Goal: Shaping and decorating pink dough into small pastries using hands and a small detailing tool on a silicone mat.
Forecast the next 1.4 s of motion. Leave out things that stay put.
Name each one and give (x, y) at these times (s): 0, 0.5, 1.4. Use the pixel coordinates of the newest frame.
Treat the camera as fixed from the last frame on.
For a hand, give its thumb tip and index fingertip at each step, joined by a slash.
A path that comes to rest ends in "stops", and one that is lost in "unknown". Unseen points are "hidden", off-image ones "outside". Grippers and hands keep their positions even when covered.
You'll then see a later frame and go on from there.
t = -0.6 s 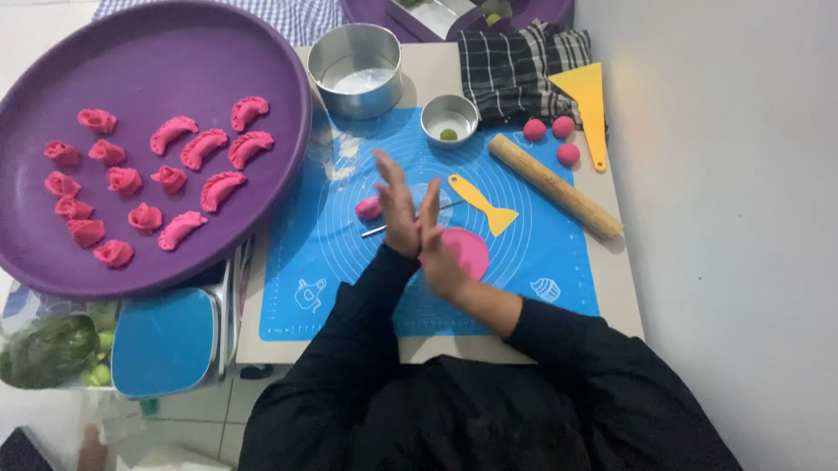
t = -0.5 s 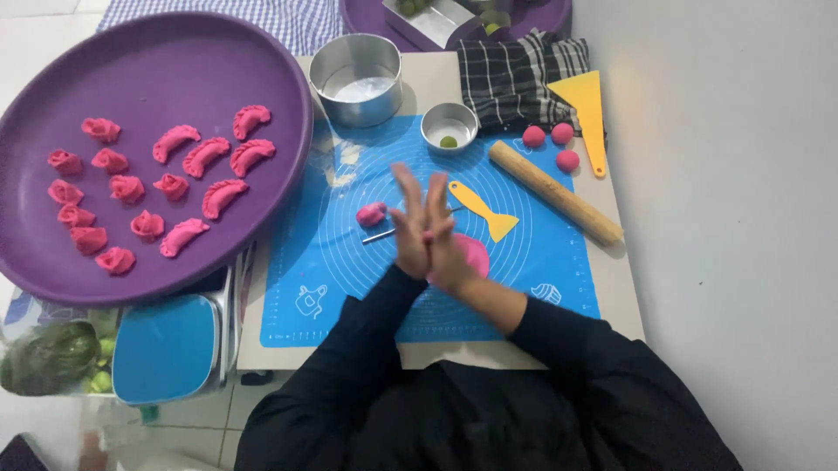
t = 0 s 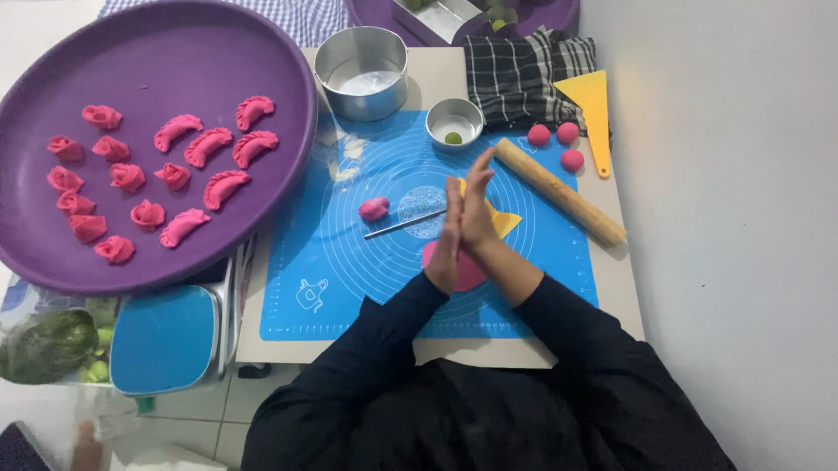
left hand: (442, 217)/(450, 178) (443, 197)/(455, 192) (451, 209)/(466, 207)
right hand: (450, 192)/(480, 153) (447, 181)/(467, 148) (445, 241)/(449, 206)

